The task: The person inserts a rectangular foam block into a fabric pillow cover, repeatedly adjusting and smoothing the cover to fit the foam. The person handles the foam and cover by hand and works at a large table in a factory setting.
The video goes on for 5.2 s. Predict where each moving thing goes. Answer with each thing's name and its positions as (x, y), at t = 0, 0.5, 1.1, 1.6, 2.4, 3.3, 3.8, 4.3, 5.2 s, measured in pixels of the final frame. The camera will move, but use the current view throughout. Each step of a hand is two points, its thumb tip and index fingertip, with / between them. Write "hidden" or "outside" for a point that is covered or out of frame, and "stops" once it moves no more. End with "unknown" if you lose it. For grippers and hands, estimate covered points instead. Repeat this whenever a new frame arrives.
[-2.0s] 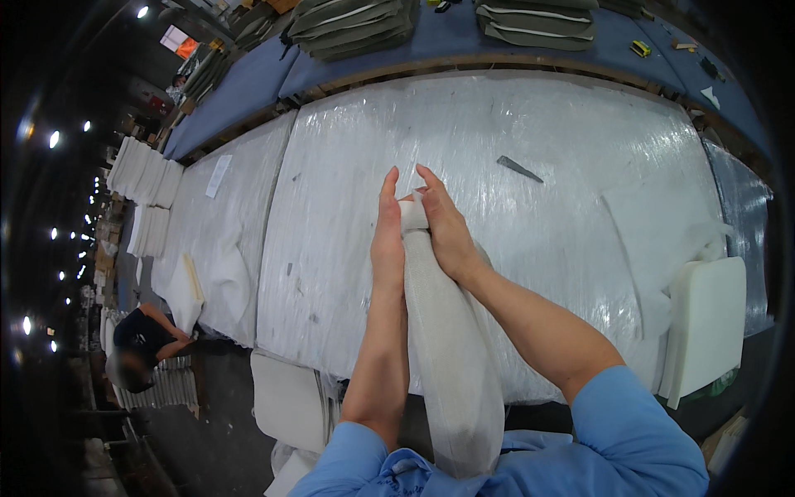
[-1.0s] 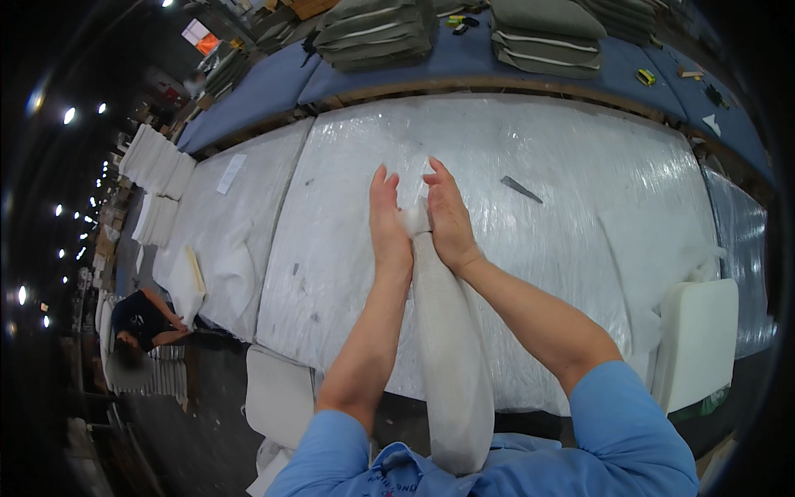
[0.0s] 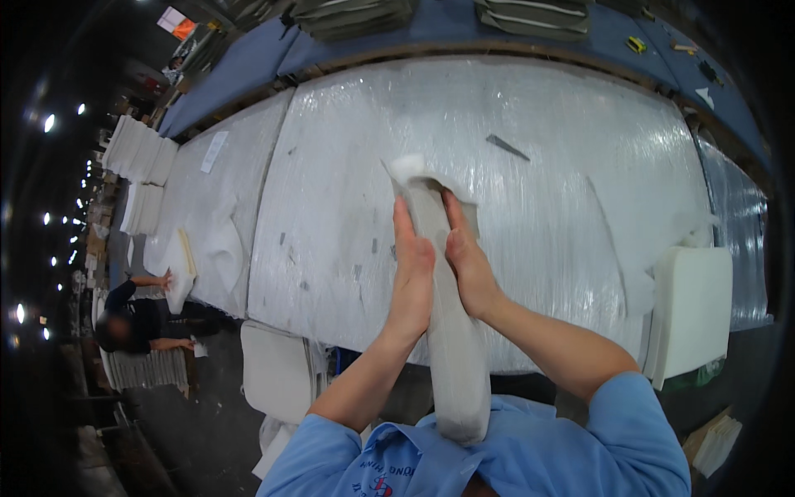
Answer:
foam cushion in light grey fabric cover: (450, 298) (444, 302) (444, 317) (442, 323) (434, 302) (448, 294) (450, 294) (447, 291) (458, 281)
left hand: (419, 235)/(399, 202) (439, 329)/(410, 272) (455, 389)/(420, 319) (412, 415)/(394, 343) (427, 367)/(400, 307) (419, 159)/(433, 157) (438, 166)/(450, 171) (423, 158)/(440, 166) (432, 153)/(453, 173)
right hand: (452, 226)/(448, 193) (463, 286)/(458, 240) (465, 360)/(467, 302) (445, 398)/(456, 332) (451, 342)/(455, 290) (432, 157)/(430, 161) (429, 154)/(438, 180) (420, 153)/(448, 179) (425, 125)/(447, 144)

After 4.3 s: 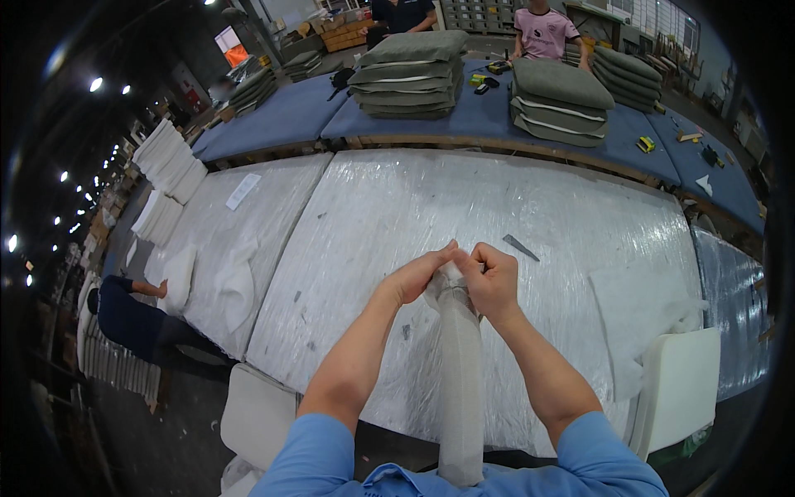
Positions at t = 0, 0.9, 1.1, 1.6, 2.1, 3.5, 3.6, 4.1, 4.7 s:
foam cushion in light grey fabric cover: (460, 370) (469, 363) (472, 360) (451, 357) (447, 359) (496, 312) (498, 312) (499, 318) (492, 333)
left hand: (454, 252)/(466, 260) (463, 249)/(476, 268) (462, 254)/(473, 269) (439, 241)/(446, 253) (435, 253)/(447, 257) (533, 220)/(515, 190) (516, 220)/(503, 195) (504, 235)/(498, 207) (480, 261)/(491, 254)
right hand: (457, 250)/(475, 275) (461, 224)/(475, 243) (461, 224)/(476, 247) (459, 216)/(468, 234) (477, 239)/(474, 229) (528, 253)/(518, 227) (524, 259)/(518, 229) (525, 279)/(522, 249) (522, 273)/(519, 262)

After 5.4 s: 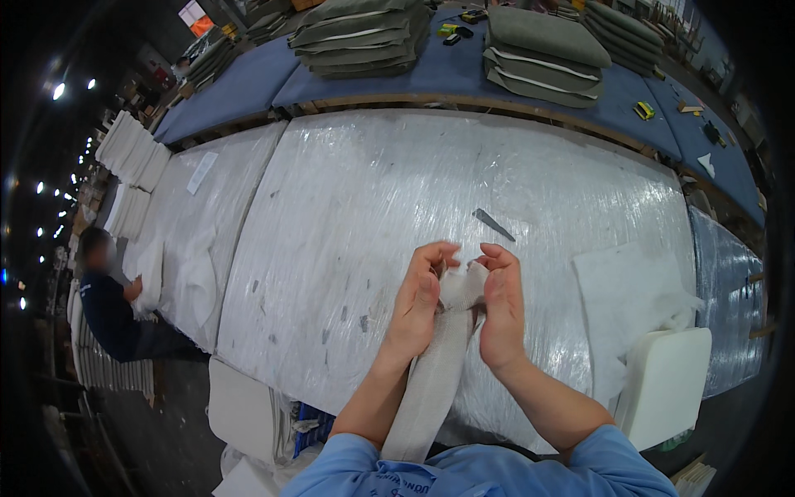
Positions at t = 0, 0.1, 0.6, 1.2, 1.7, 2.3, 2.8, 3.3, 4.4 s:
foam cushion in light grey fabric cover: (437, 358) (436, 364) (422, 386) (441, 416) (392, 409) (397, 399) (391, 409) (387, 419) (381, 456)
left hand: (425, 275)/(454, 251) (427, 266)/(464, 231) (430, 284)/(451, 283) (312, 314)/(336, 321) (284, 380)/(281, 367) (340, 372)/(308, 343) (329, 375)/(314, 360) (327, 395)/(315, 378) (344, 477)/(334, 465)
right hand: (485, 274)/(479, 252) (478, 281)/(474, 249) (450, 365)/(489, 310) (434, 424)/(403, 356) (358, 405)/(326, 378) (356, 376)/(322, 346) (340, 381)/(323, 362) (341, 391)/(328, 378) (346, 479)/(345, 473)

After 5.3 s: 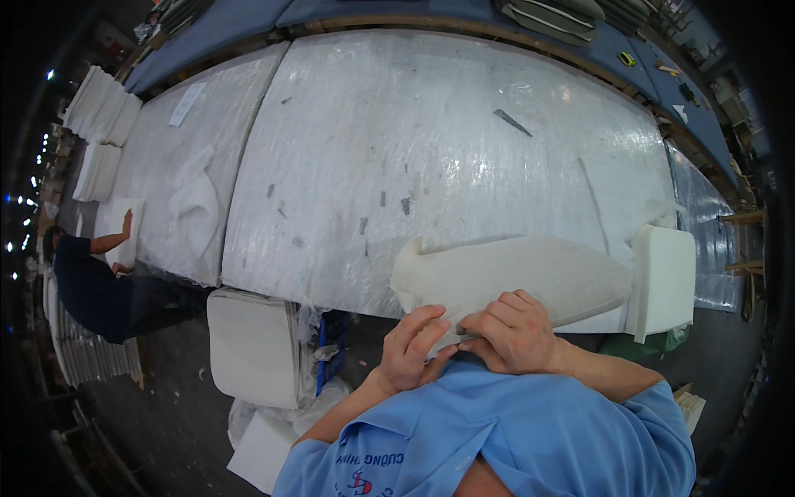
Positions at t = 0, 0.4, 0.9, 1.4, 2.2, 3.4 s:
foam cushion in light grey fabric cover: (507, 283) (507, 283) (514, 276) (511, 286) (513, 294) (510, 262)
left hand: (456, 345)/(446, 322) (455, 335)/(448, 317) (452, 324)/(451, 307) (451, 343)/(449, 326) (456, 304)/(463, 284) (438, 284)/(435, 256)
right hand: (465, 344)/(469, 327) (471, 344)/(475, 319) (482, 328)/(483, 300) (479, 342)/(486, 326) (479, 354)/(489, 342) (454, 290)/(448, 261)

